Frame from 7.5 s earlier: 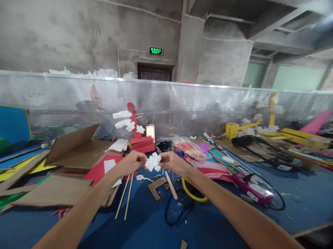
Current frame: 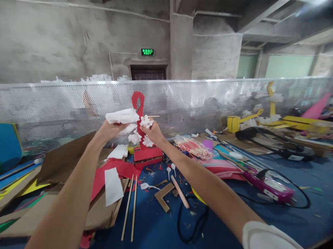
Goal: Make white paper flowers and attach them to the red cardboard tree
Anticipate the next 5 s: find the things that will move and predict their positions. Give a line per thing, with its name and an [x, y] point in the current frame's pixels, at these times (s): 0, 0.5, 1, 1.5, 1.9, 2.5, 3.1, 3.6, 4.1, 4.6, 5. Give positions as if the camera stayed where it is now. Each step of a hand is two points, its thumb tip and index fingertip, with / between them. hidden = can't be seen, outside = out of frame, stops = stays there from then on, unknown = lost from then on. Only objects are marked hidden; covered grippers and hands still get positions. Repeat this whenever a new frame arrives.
left hand: [130, 125]/[128, 119] [132, 126]/[133, 124] [142, 127]/[145, 126] [139, 122]/[140, 121] [139, 122]/[142, 121] [141, 119]/[133, 101] [141, 120]/[133, 98] [119, 115]/[113, 101] [109, 128]/[108, 135] unknown
right hand: [142, 127]/[142, 122] [144, 124]/[146, 121] [141, 128]/[142, 124] [141, 127]/[144, 120] [142, 131]/[144, 123] [141, 130]/[145, 124] [140, 131]/[144, 122] [140, 131]/[141, 121] [142, 129]/[143, 125] [138, 127]/[140, 124] [135, 129]/[137, 125]

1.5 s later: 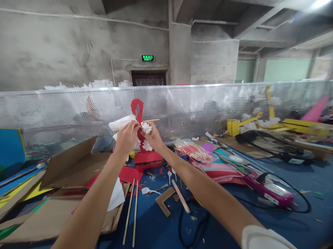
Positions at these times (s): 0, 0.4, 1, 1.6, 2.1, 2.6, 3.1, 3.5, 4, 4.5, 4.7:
left hand: [139, 127]/[141, 126] [140, 127]/[143, 126] [141, 124]/[134, 108] [142, 125]/[134, 104] [121, 121]/[115, 108] [111, 133]/[110, 140] unknown
right hand: [142, 132]/[144, 125] [143, 136]/[145, 128] [142, 135]/[145, 129] [141, 135]/[144, 127] [140, 135]/[142, 126] [142, 134]/[144, 129] [139, 132]/[141, 129] stops

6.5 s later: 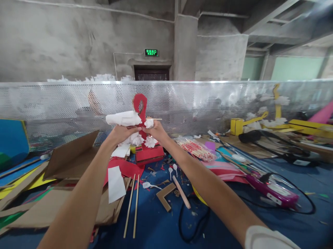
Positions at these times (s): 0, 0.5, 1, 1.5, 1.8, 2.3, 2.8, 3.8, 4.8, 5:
white paper flower: [149, 124] [152, 122] [151, 121] [150, 120] [144, 119] stops
left hand: [142, 129]/[141, 125] [136, 134]/[135, 127] [129, 126]/[128, 122] [126, 126]/[125, 122] [120, 140]/[120, 133] [141, 153]/[138, 146] [138, 154]/[136, 145] [134, 147]/[134, 144] [138, 172]/[139, 169] [135, 179]/[137, 178]
right hand: [142, 129]/[143, 125] [144, 127]/[147, 118] [155, 122]/[155, 119] [159, 122]/[158, 120] [152, 129]/[152, 125] [152, 139]/[153, 132] [153, 146]/[152, 141] [153, 145]/[150, 141] [181, 157]/[176, 154] [182, 165]/[177, 163]

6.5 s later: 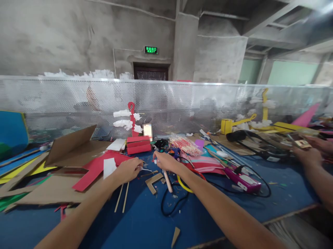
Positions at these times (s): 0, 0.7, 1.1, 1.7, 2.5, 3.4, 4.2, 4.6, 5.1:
white paper strip: [109, 167] [109, 167] [108, 173] [110, 172] [140, 162] [145, 155] [144, 155] [149, 157] [148, 159]
left hand: [139, 167]/[142, 168] [120, 159]/[121, 154] [106, 164]/[110, 156] [109, 163]/[114, 158] [144, 156]/[142, 143] [144, 156]/[143, 148] [148, 157]/[150, 158] [147, 157]/[146, 159] [147, 157]/[144, 161]
right hand: [158, 163]/[154, 158] [154, 162]/[147, 156] [153, 160]/[149, 157] [153, 160]/[150, 157] [143, 155]/[142, 155] [149, 153]/[151, 154] [148, 156]/[148, 154] [151, 156]/[150, 148] [148, 157]/[150, 157]

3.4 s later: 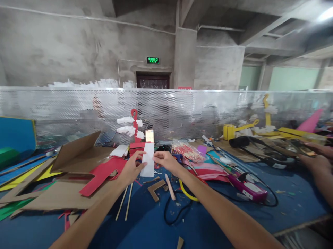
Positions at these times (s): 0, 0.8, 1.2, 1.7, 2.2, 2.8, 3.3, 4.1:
white paper strip: [148, 160] [148, 161] [153, 163] [152, 165] [151, 167] [151, 168] [151, 168] [148, 166]
left hand: [147, 163]/[146, 155] [150, 163]/[152, 165] [150, 163]/[148, 166] stops
right hand: [151, 159]/[153, 160] [150, 163]/[150, 160] [153, 162]/[152, 154] [150, 163]/[153, 163] [150, 168]/[151, 164] [149, 165]/[151, 168] stops

